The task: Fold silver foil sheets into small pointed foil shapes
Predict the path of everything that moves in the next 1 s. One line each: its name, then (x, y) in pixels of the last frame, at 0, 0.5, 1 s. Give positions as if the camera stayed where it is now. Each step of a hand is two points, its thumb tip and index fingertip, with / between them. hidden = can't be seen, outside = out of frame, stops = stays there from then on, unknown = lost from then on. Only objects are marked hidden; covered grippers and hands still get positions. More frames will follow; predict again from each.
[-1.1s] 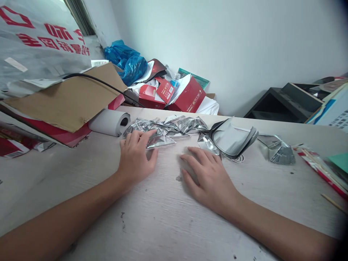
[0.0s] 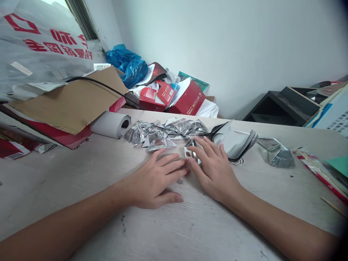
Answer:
right hand: (191, 159)/(188, 150) (189, 161)/(187, 152) (186, 168)/(183, 154)

